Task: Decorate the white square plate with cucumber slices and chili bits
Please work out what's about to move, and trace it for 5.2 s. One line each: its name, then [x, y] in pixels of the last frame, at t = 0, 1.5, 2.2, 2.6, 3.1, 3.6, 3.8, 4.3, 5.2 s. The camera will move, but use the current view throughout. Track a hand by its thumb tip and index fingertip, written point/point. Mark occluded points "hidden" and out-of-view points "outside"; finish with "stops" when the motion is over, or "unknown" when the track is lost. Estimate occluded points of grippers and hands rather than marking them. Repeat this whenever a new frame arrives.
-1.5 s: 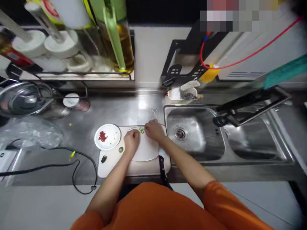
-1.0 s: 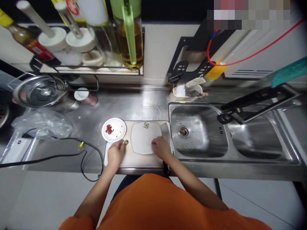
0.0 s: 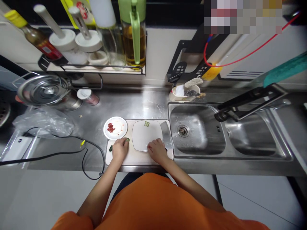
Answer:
thin cucumber slice: [127, 140] [151, 139] [156, 137] [158, 136] stops
left hand: [127, 141]/[128, 139] [150, 137]/[152, 139] [156, 137]/[155, 136] [156, 136]/[157, 137] [156, 136]/[157, 136] [157, 135]/[158, 136] [157, 135]/[157, 136] [156, 135]/[158, 135] [127, 141]/[126, 139]
right hand: [149, 147]/[149, 148] [153, 137]/[152, 139] [160, 135]/[160, 137] [161, 133]/[162, 134] [162, 133]/[163, 133] [161, 140]/[160, 134] [161, 140]/[160, 134] [161, 140]/[160, 133] [154, 147]/[154, 146]

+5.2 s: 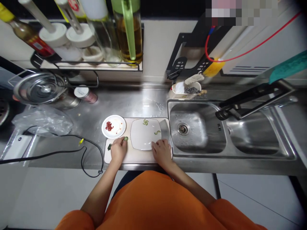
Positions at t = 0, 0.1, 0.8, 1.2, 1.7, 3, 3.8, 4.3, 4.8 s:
thin cucumber slice: [126, 139] [126, 139] [142, 142] [151, 141] [156, 140] [158, 133] stops
left hand: [125, 140]/[125, 137] [125, 139]/[125, 137] [140, 143]/[141, 142] [150, 141]/[149, 141] [157, 140]/[156, 137] [155, 131]/[156, 129] [156, 131]/[157, 129] [156, 131]/[157, 129] [154, 129]/[154, 128]
right hand: [153, 146]/[152, 144] [153, 146]/[153, 145] [148, 142]/[147, 140] [153, 141]/[152, 142] [158, 140]/[157, 141] [161, 134]/[160, 135] [161, 134]/[161, 134] [161, 134]/[161, 134] [163, 136]/[163, 137]

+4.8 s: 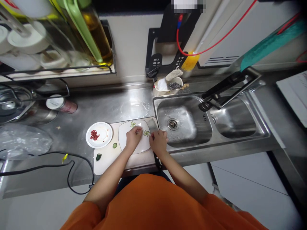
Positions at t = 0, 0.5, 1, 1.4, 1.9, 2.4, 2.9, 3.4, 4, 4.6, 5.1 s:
thin cucumber slice: hidden [115, 145] [115, 145] [114, 145] [119, 145] [134, 146] [136, 145] [137, 146] [137, 148] stops
left hand: [141, 130]/[142, 129] [112, 147]/[112, 145] [113, 146]/[113, 144] [113, 146]/[113, 145] [117, 146]/[117, 145] [133, 143]/[133, 144] [137, 143]/[135, 141] [135, 145]/[136, 143] stops
right hand: [152, 136]/[152, 136] [147, 145]/[148, 146] [145, 148]/[146, 149] [144, 149]/[145, 150] [140, 147]/[140, 148] [137, 142]/[136, 145] [139, 143]/[138, 145] [140, 146]/[140, 148] [139, 147]/[140, 147] [140, 151]/[138, 150] [140, 150]/[138, 150]

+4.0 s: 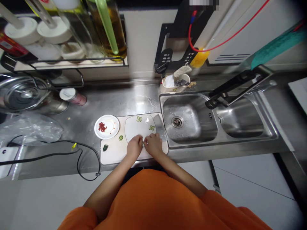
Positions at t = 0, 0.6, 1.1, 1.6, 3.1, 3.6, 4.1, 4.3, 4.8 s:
thin cucumber slice: hidden hidden hidden [121, 138] [120, 138] [140, 137] [141, 136] [141, 135] [141, 138]
left hand: [141, 140]/[143, 138] [141, 139]/[142, 138] [140, 140]/[142, 138] [140, 140]/[142, 141] [120, 139]/[119, 140] [140, 137]/[139, 137] [140, 135]/[142, 137] [140, 137]/[141, 134] [140, 137]/[139, 135]
right hand: [145, 140]/[146, 141] [145, 144]/[144, 143] [146, 144]/[144, 144] [146, 148]/[144, 146] [146, 144]/[145, 144] [141, 136]/[141, 137] stops

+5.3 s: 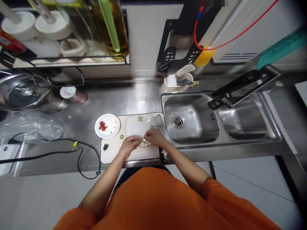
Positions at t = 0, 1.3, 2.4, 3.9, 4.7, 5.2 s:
thin cucumber slice: [122, 137] [122, 137] [122, 137] [122, 136] [123, 137] [136, 134]
left hand: [142, 140]/[141, 139] [141, 144]/[142, 144] [142, 145]/[143, 145] [121, 138]/[121, 136] [123, 138]/[123, 137] [136, 133]/[135, 131]
right hand: [145, 137]/[145, 139] [146, 138]/[145, 140] [145, 138]/[145, 139] [150, 140]/[149, 141] [149, 137]/[148, 139] [139, 132]/[138, 134]

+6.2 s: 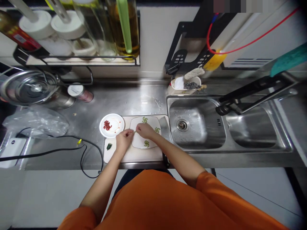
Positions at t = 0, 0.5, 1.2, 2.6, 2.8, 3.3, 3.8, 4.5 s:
thin cucumber slice: hidden hidden hidden [126, 137] [126, 137] [133, 136] [135, 136] [135, 133]
left hand: [132, 133]/[133, 132] [131, 132]/[133, 131] [131, 132]/[132, 131] [124, 139]/[124, 136] [124, 139]/[126, 137] [132, 138]/[131, 136] [134, 136]/[134, 135] [133, 133]/[133, 130]
right hand: [138, 130]/[137, 132] [138, 129]/[137, 130] [137, 130]/[137, 131] [143, 136]/[141, 135] [142, 137]/[141, 136] [137, 137]/[136, 136] stops

